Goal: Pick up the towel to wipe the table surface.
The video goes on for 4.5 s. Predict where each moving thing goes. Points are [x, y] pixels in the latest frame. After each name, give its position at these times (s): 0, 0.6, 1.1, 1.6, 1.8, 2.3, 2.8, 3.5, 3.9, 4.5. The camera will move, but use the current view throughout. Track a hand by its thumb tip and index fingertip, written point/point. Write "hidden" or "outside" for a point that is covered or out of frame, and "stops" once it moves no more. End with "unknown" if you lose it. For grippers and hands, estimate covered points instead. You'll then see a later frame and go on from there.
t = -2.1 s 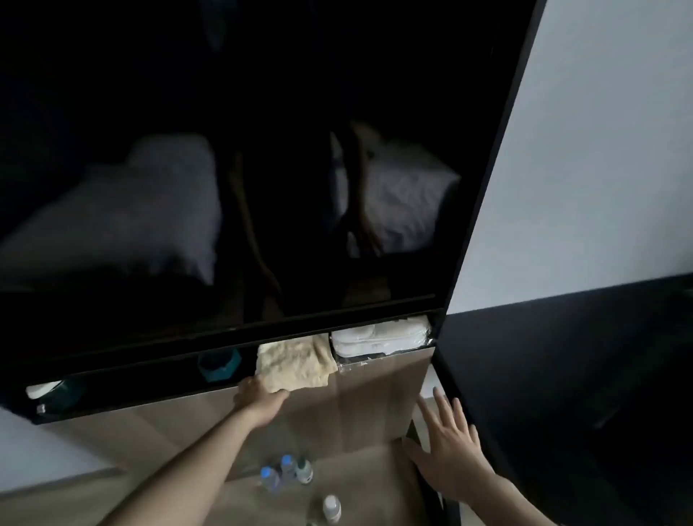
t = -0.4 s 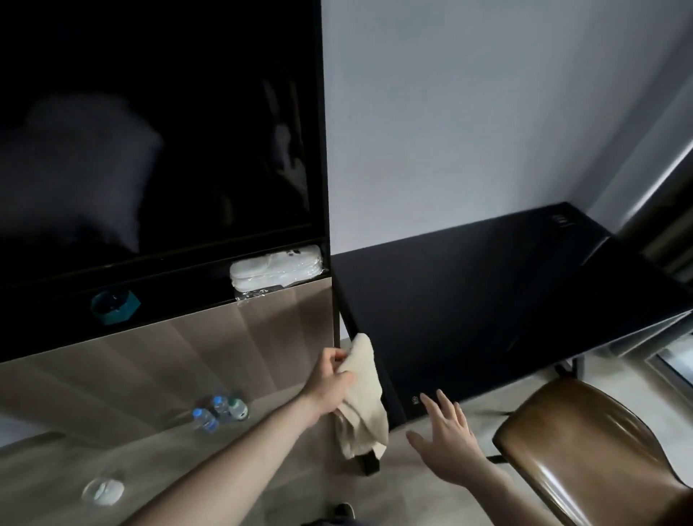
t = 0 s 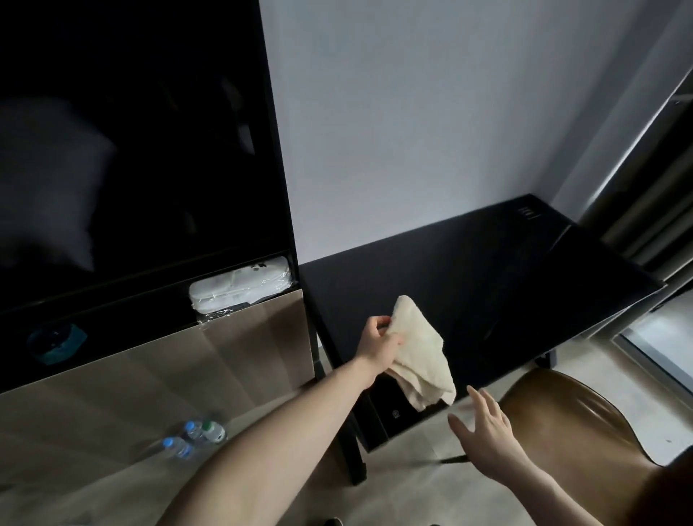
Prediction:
pale yellow folded towel: [419, 354] [414, 365] [420, 364] [460, 351] [479, 343] [542, 317] [610, 284] [608, 289] [641, 272] [604, 288]
left hand: [399, 342]/[392, 328] [363, 399]/[361, 383] [352, 376]/[356, 360] [381, 342]/[387, 325] [405, 339]/[410, 315] [481, 320]/[472, 295] [526, 286]/[507, 269] [520, 286]/[505, 272] [517, 289]/[503, 273] [520, 284]/[507, 269]
right hand: [450, 415]/[471, 385] [407, 391]/[415, 359] [385, 365]/[415, 349] [422, 342]/[459, 338] [442, 335]/[477, 331] [509, 311]/[540, 309] [583, 284]/[610, 282] [585, 289]/[611, 287] [614, 273]/[641, 270] [579, 292]/[597, 286]

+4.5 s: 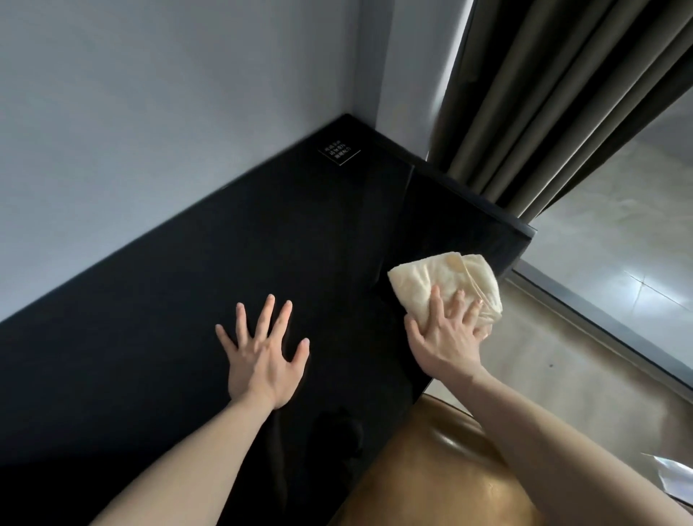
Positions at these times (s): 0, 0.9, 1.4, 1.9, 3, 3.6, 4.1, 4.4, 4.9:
pale yellow folded towel: [447, 293] [469, 236] [391, 320] outside outside outside outside outside [296, 396]
left hand: [303, 336]/[286, 301] [304, 335]/[287, 301] [248, 371]/[257, 348] outside outside outside outside outside [187, 435]/[178, 385]
right hand: [409, 314]/[438, 285] [427, 226]/[456, 212] [342, 333]/[363, 295] outside/[150, 503] outside outside outside outside/[153, 473] [260, 401]/[301, 349]

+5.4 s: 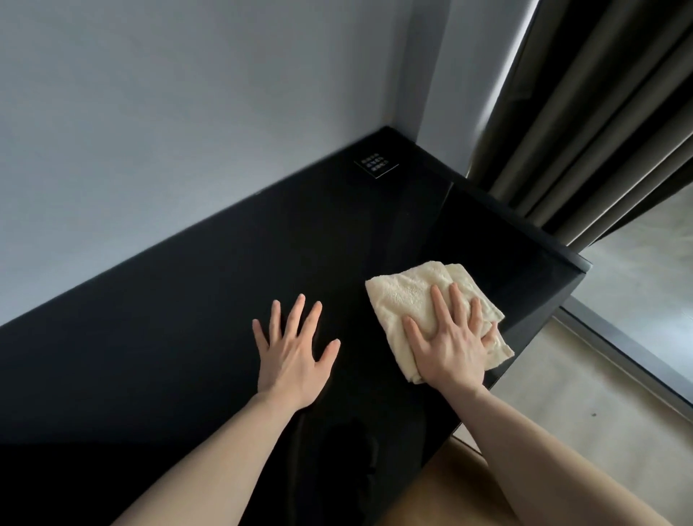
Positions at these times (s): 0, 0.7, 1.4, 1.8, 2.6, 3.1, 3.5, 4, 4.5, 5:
pale yellow folded towel: [436, 320] [454, 295] [495, 237] [490, 242] [487, 228] [444, 275] [336, 345] outside outside outside
left hand: [335, 337]/[316, 300] [334, 337]/[316, 299] [337, 334]/[318, 301] [338, 333]/[319, 301] [337, 330]/[319, 299] [330, 340]/[316, 302] [147, 480]/[152, 433] outside outside outside
right hand: [409, 315]/[436, 287] [410, 316]/[440, 284] [445, 245]/[480, 229] [445, 250]/[466, 222] [443, 232]/[463, 209] [400, 289]/[412, 256] [286, 367]/[299, 320] outside outside/[86, 510] outside/[193, 486]

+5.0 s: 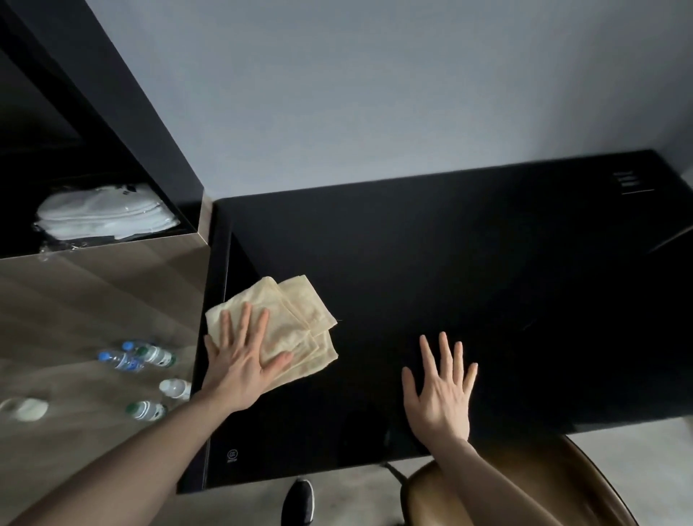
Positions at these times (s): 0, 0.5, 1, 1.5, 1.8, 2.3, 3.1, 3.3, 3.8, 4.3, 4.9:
pale yellow folded towel: [273, 331] [294, 317] [431, 298] [550, 286] [616, 277] outside [648, 274] [638, 276] [688, 252] [613, 272] [452, 296]
left hand: [289, 352]/[263, 309] [313, 339]/[300, 300] [454, 319]/[445, 282] [578, 305]/[569, 268] [649, 296]/[639, 262] outside [660, 293]/[660, 268] [654, 293]/[656, 265] outside [625, 289]/[621, 259] [461, 316]/[457, 280]
right hand: [408, 365]/[426, 335] [456, 363]/[470, 335] [601, 349]/[617, 334] [678, 349]/outside [689, 348]/outside [686, 347]/outside [688, 345]/outside [687, 345]/outside [686, 345]/outside [673, 347]/outside [507, 353]/[529, 331]

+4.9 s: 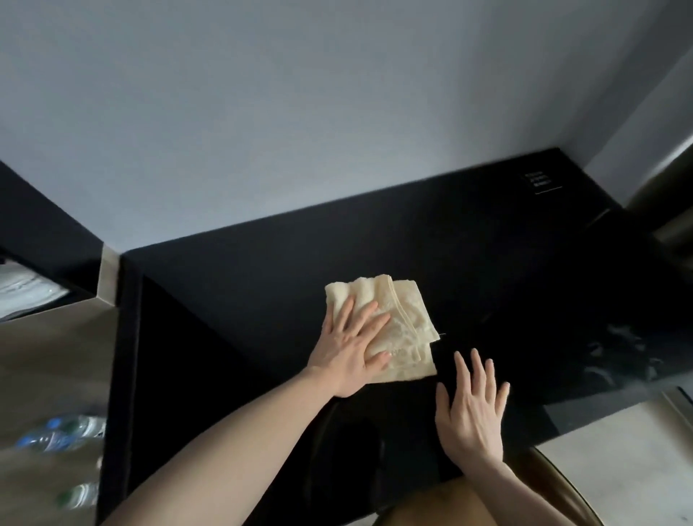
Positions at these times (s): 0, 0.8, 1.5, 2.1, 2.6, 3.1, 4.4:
pale yellow folded towel: [381, 329] [173, 357] [193, 324] [189, 335] [323, 301] [461, 272] [587, 223]
left hand: [392, 350]/[386, 310] [155, 380]/[154, 339] [102, 426]/[96, 390] [111, 412]/[104, 382] [239, 363]/[238, 332] [377, 301]/[374, 275] [446, 255]/[436, 233]
right hand: [444, 380]/[463, 352] [218, 376]/[237, 334] [143, 342]/[172, 296] [140, 351]/[172, 306] [278, 304]/[314, 272] [415, 267]/[450, 245] [542, 215]/[571, 204]

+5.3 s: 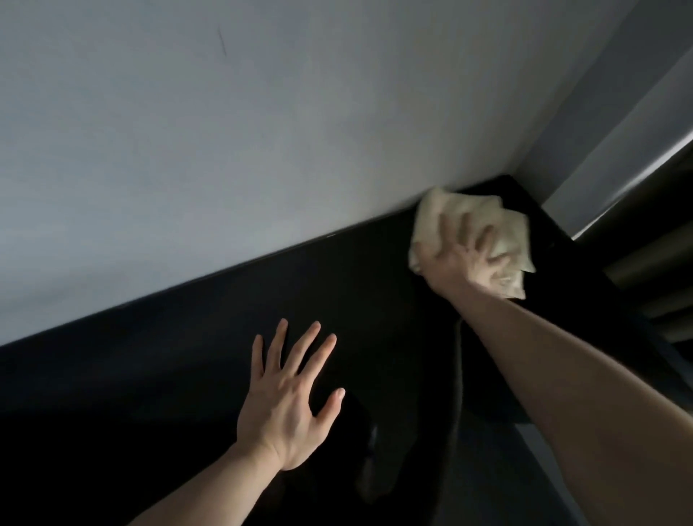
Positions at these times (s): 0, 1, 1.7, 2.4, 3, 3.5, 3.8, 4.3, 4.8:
pale yellow folded towel: [472, 242] [371, 303] [2, 403] outside [97, 367] [290, 291] [400, 253] [481, 218] [465, 247]
left hand: [341, 389]/[332, 337] [255, 421]/[263, 365] outside outside outside [190, 402]/[199, 346] [239, 365]/[240, 316] stops
right hand: [421, 242]/[446, 215] [325, 314]/[352, 276] outside outside [37, 397]/[69, 341] [244, 306]/[266, 267] [357, 259]/[380, 230] [446, 210]/[461, 202] [418, 240]/[444, 221]

